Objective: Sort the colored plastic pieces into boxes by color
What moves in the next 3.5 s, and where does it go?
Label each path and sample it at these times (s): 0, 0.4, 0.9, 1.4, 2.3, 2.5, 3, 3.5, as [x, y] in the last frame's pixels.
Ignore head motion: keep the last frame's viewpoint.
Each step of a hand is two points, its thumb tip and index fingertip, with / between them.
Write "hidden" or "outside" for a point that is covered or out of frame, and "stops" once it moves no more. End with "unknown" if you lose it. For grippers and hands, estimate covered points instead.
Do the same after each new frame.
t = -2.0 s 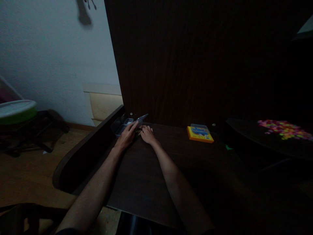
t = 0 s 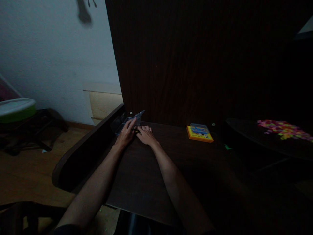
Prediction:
left hand: [133, 131]/[136, 118] [134, 131]/[136, 118] [134, 131]/[137, 119] [134, 130]/[134, 117] [136, 132]/[134, 125] [140, 134]/[138, 128] [144, 136]/[141, 130] [146, 133]/[146, 129]
right hand: [137, 134]/[134, 128] [138, 133]/[136, 127] [138, 134]/[137, 127] [140, 131]/[139, 125] [146, 125]/[146, 126] [145, 126]/[145, 127] [149, 129]/[147, 125] [198, 133]/[195, 126]

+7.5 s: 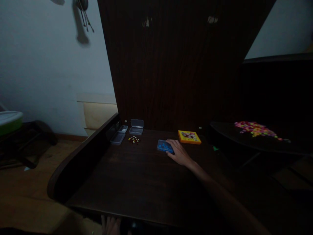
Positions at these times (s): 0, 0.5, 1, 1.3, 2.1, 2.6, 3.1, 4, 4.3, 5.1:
clear hinged plastic box: [165, 146] [165, 146] [164, 149] [161, 153] [159, 153] [160, 153] [158, 152] [159, 155] [163, 153] [132, 128]
bunch of blue plastic pieces: [165, 147] [165, 147] [164, 150] [161, 154] [160, 154] [159, 155] [157, 154] [158, 158] [162, 155] [133, 133]
right hand: [167, 152]/[165, 141] [167, 152]/[164, 142] [166, 155]/[162, 146] [165, 159]/[160, 150] [164, 160]/[162, 152] [163, 161]/[161, 153] [163, 160]/[158, 151] [163, 159]/[159, 152] [167, 148]/[161, 143] [149, 124]/[145, 131]

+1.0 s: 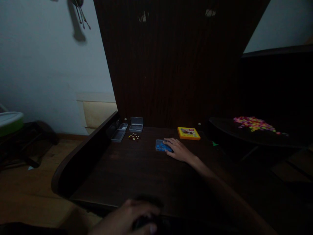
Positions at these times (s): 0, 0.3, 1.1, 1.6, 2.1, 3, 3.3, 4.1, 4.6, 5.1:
clear hinged plastic box: [164, 146] [161, 149] [159, 149] [159, 150] [158, 148] [159, 151] [163, 149] [132, 126] [121, 123] [124, 125]
bunch of blue plastic pieces: [163, 146] [161, 150] [159, 150] [159, 151] [157, 150] [158, 154] [162, 151] [133, 131] [123, 127] [127, 130]
right hand: [166, 151]/[162, 143] [165, 155]/[160, 147] [164, 156]/[161, 148] [163, 157]/[161, 149] [162, 156]/[158, 147] [163, 155]/[159, 149] [166, 144]/[161, 139] [149, 121]/[145, 128] [129, 135]/[128, 135] [132, 143]/[128, 142]

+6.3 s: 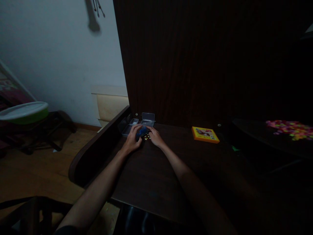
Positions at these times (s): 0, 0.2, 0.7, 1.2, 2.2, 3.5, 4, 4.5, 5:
clear hinged plastic box: [144, 130] [144, 130] [146, 130] [148, 128] [149, 128] [150, 119] [161, 123] stops
left hand: [140, 137]/[143, 126] [141, 138]/[145, 127] [140, 138]/[146, 128] [140, 138]/[147, 128] [140, 137]/[147, 127] [146, 133]/[139, 122] [153, 141]/[151, 130] [152, 135]/[153, 133] [153, 136]/[154, 133]
right hand: [149, 133]/[143, 127] [149, 133]/[144, 128] [149, 134]/[143, 129] [148, 134]/[142, 130] [148, 134]/[143, 132] [158, 128]/[155, 129] [168, 131]/[165, 131] [165, 132]/[165, 128] [200, 139]/[199, 130]

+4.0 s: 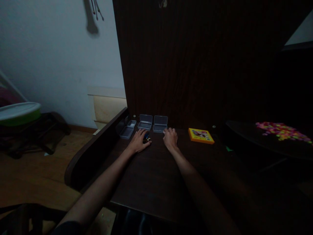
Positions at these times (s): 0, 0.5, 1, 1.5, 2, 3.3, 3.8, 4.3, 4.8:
yellow hinged plastic box: [201, 136] [201, 136] [199, 136] [197, 141] [197, 141] [187, 140] [170, 134] [160, 129] [160, 124]
bunch of green plastic pieces: hidden hidden hidden hidden hidden [181, 144] [163, 136] [153, 131] [152, 128]
left hand: [151, 142]/[148, 131] [150, 137]/[151, 135] [151, 138]/[152, 135] [150, 138]/[153, 134] [151, 138]/[152, 135] [169, 152]/[164, 134] [161, 148]/[149, 122] [153, 143]/[138, 119] [152, 142]/[143, 123]
right hand: [165, 132]/[162, 132] [162, 133]/[163, 130] [196, 140]/[195, 131] [197, 146]/[194, 138] [198, 148]/[198, 137] [193, 142]/[192, 141] [176, 138]/[174, 136] [164, 133]/[162, 131] [160, 129]/[161, 127]

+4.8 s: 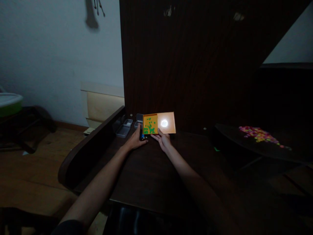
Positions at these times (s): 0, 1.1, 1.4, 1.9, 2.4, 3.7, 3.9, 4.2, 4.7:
yellow hinged plastic box: [158, 123] [150, 127] [150, 130] [150, 130] [151, 129] hidden [182, 131] [178, 132] hidden
bunch of green plastic pieces: [149, 127] [144, 134] [144, 135] [144, 135] [144, 135] [145, 138] [144, 138] [144, 136] [144, 135]
left hand: [148, 142]/[140, 123] [148, 139]/[142, 125] [147, 139]/[141, 125] [148, 139]/[142, 125] [148, 139]/[144, 128] [149, 139]/[148, 131] [149, 139]/[149, 133] [148, 138]/[145, 132] [147, 138]/[144, 131]
right hand: [157, 129]/[157, 127] [149, 133]/[150, 132] [148, 136]/[150, 136] [149, 135]/[150, 137] [150, 135]/[152, 134] unknown

